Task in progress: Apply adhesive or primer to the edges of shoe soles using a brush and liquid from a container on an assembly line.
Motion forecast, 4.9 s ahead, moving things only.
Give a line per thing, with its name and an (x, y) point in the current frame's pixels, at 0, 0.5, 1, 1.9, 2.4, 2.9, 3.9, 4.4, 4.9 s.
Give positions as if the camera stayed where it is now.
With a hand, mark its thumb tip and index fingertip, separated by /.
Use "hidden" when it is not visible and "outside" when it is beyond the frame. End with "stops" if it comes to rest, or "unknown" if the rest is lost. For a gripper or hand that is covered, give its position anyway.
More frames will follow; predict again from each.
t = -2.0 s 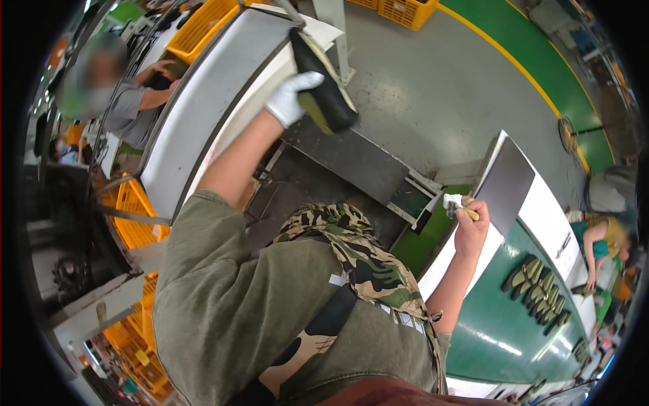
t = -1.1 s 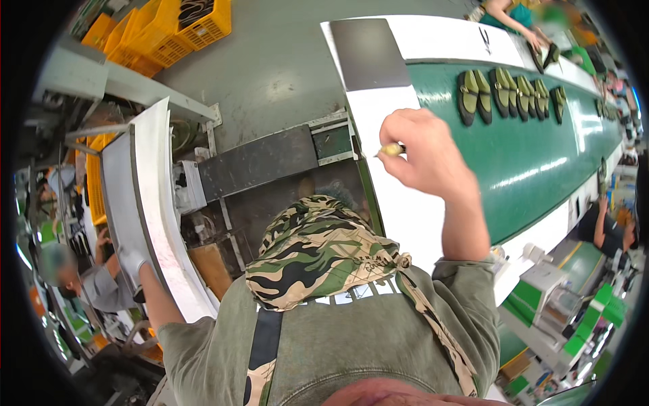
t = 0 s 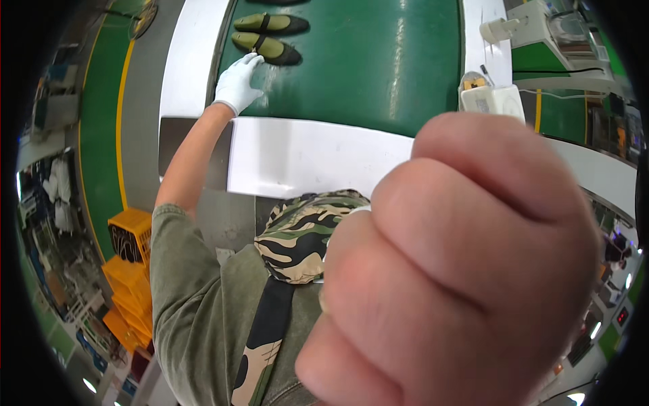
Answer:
yellow-handled brush with white pad: (439, 202) (417, 119) (399, 93) (389, 186) (356, 204) (240, 285) (238, 328) (242, 321) (241, 296)
black shoe on green last: (267, 48) (270, 60) (247, 83) (346, 200) (332, 232) (273, 266) (238, 319) (232, 318) (240, 346)
left hand: (254, 89)/(257, 63) (259, 61)/(262, 53) (268, 98)/(258, 69) (349, 185)/(335, 160) (330, 216)/(310, 200) (304, 274)/(279, 252) (226, 328)/(222, 300) (222, 325)/(216, 303) (237, 355)/(231, 345)
right hand: (351, 293)/(343, 235) (414, 124)/(428, 123) (401, 90)/(408, 92) (385, 187)/(396, 177) (350, 206)/(358, 193) (239, 290)/(238, 276) (243, 330)/(233, 322) (246, 322)/(236, 316) (248, 296)/(237, 292)

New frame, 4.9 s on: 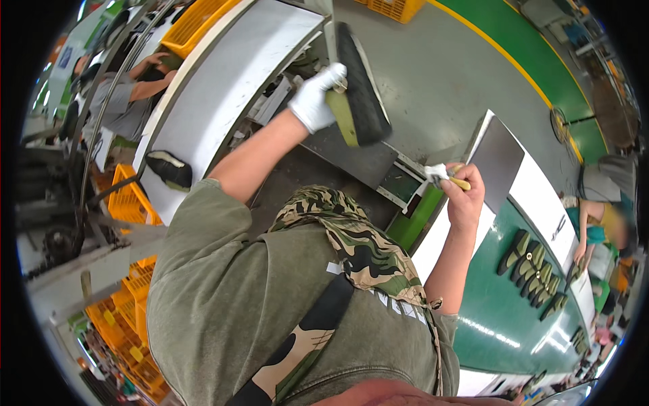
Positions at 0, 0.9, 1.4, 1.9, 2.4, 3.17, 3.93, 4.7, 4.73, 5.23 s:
yellow-handled brush with white pad: (445, 178) (447, 325) (379, 375) (383, 375) (382, 373) (355, 375) (399, 379) (486, 352) (488, 353) (520, 322)
black shoe on green last: (357, 89) hidden hidden hidden hidden hidden hidden hidden hidden (175, 122)
black shoe on green last: (513, 252) (513, 252) (513, 252) (513, 252) (513, 252) (501, 250) (495, 308) (486, 327) (486, 327) (480, 304)
left hand: (339, 66)/(353, 68) (239, 30)/(235, 30) (440, 203)/(454, 201) (415, 213)/(427, 209) (440, 217)/(449, 215) (500, 242)/(510, 253) (485, 316)/(495, 314) (473, 334)/(493, 344) (473, 335)/(494, 345) (459, 318)/(479, 310)
right hand: (442, 185)/(456, 182) (450, 330)/(446, 330) (379, 379)/(377, 378) (379, 378)/(379, 379) (378, 376)/(378, 376) (357, 377)/(351, 377) (397, 384)/(395, 384) (489, 355)/(487, 355) (490, 355)/(489, 355) (520, 323)/(522, 325)

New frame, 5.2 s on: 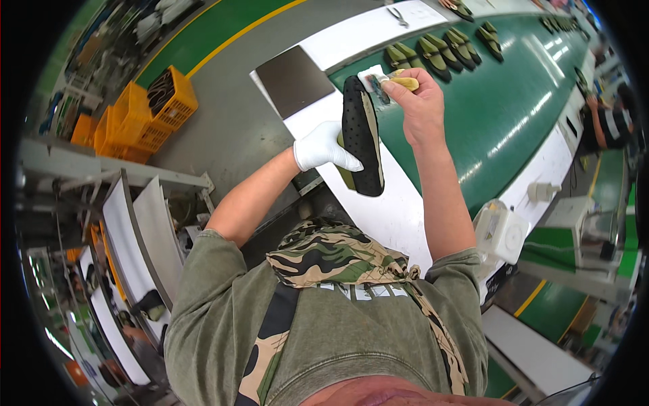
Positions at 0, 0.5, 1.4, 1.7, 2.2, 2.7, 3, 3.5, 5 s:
yellow-handled brush with white pad: (386, 83) (294, 87) (216, 159) (215, 167) (226, 143) (259, 147) (272, 147) (308, 136) (439, 188)
black shoe on green last: (360, 137) (276, 155) (197, 173) (184, 178) (135, 216) (134, 238) (136, 236) (98, 268) hidden
black shoe on green last: (398, 60) (398, 60) (398, 60) (398, 60) (398, 60) (398, 60) (398, 60) (398, 60) (384, 90)
left hand: (362, 169)/(373, 138) (276, 169)/(300, 147) (197, 172)/(211, 158) (188, 176)/(201, 162) (134, 218)/(145, 189) (125, 243)/(130, 209) (126, 241)/(131, 209) (86, 265)/(89, 259) (384, 78)/(387, 77)
right hand: (386, 84)/(396, 80) (293, 91)/(303, 84) (219, 159)/(222, 149) (220, 171)/(221, 159) (230, 145)/(231, 132) (261, 147)/(264, 138) (275, 147)/(278, 138) (309, 135)/(313, 129) (442, 189)/(445, 193)

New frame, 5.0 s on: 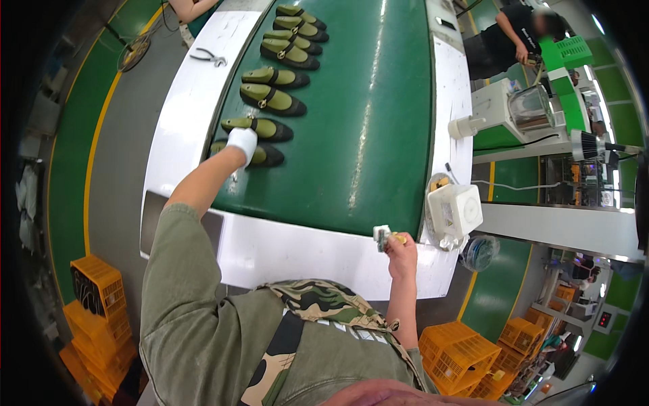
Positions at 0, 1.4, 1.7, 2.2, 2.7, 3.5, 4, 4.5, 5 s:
yellow-handled brush with white pad: (387, 238) (373, 260) (372, 295) (375, 301) (336, 301) (247, 359) (286, 390) (274, 398) (275, 403)
black shoe on green last: (253, 154) (360, 318) (351, 305) (351, 308) (346, 350) (292, 399) (263, 398) (256, 396) (255, 402)
left hand: (245, 150)/(246, 145) (351, 289)/(347, 268) (346, 279)/(337, 265) (353, 298)/(336, 277) (346, 351)/(331, 303) (273, 393)/(268, 353) (237, 393)/(237, 366) (233, 393)/(233, 371) (233, 400)/(225, 376)
right hand: (390, 236)/(395, 237) (371, 260)/(380, 253) (375, 296)/(381, 283) (377, 302)/(381, 289) (337, 304)/(347, 292) (253, 362)/(254, 353) (291, 391)/(287, 384) (277, 400)/(270, 393) (280, 404)/(272, 399)

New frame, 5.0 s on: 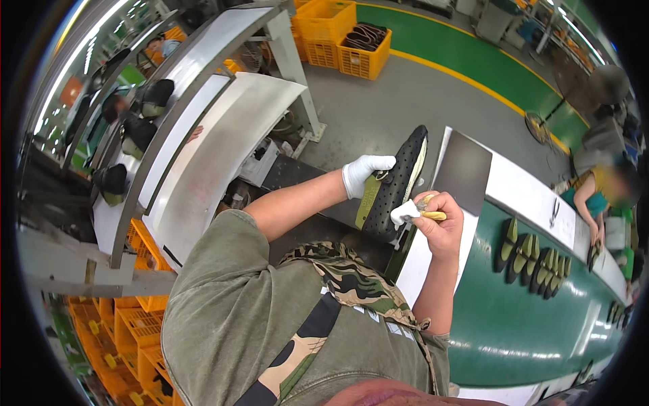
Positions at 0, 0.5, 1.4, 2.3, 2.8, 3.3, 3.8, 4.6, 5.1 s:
yellow-handled brush with white pad: (416, 212) (449, 206) (466, 308) (385, 384) outside outside outside outside outside
black shoe on green last: (396, 185) (296, 19) hidden hidden hidden hidden hidden hidden hidden
black shoe on green last: (505, 245) (505, 245) (505, 245) (496, 247) (481, 238) (460, 254) (459, 258) (471, 273) (481, 305)
left hand: (392, 158)/(415, 169) outside/(283, 3) (413, 77)/(420, 63) (493, 233)/(501, 240) (474, 240)/(481, 235) (453, 262)/(460, 254) (452, 265)/(458, 258) (463, 279)/(470, 275) (469, 313)/(481, 307)
right hand: (413, 218)/(427, 214) (448, 207)/(457, 209) (468, 304)/(468, 307) (385, 387)/(381, 389) outside outside outside outside outside

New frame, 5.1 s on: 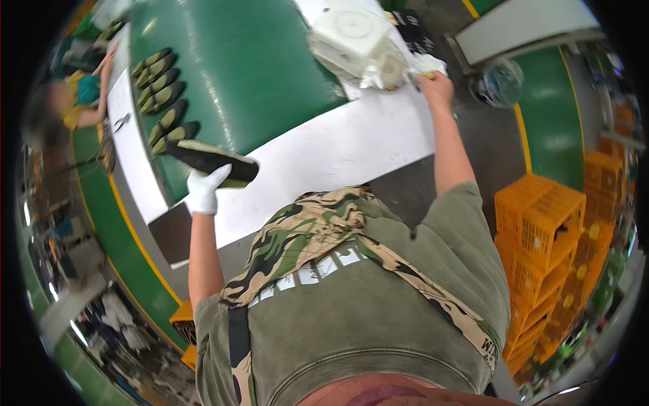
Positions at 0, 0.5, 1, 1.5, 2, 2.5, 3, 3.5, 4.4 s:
yellow-handled brush with white pad: (417, 76) (308, 73) (229, 122) (177, 223) (156, 294) (200, 327) (221, 333) (222, 322) (220, 320)
black shoe on green last: (213, 162) (183, 218) (176, 282) (173, 321) (194, 367) (223, 405) outside outside (396, 368)
left hand: (228, 167)/(216, 151) (249, 152)/(217, 121) (238, 179)/(200, 151) (223, 207)/(175, 208) (221, 282)/(191, 270) (223, 340)/(213, 318) (224, 352)/(216, 335) (234, 357)/(224, 344) (396, 386)/(394, 381)
right hand: (416, 77)/(424, 78) (318, 69)/(321, 63) (229, 122)/(235, 108) (176, 225)/(173, 208) (157, 296)/(151, 287) (201, 326)/(194, 321) (224, 332)/(215, 329) (223, 321)/(215, 319) (220, 319)/(215, 316)

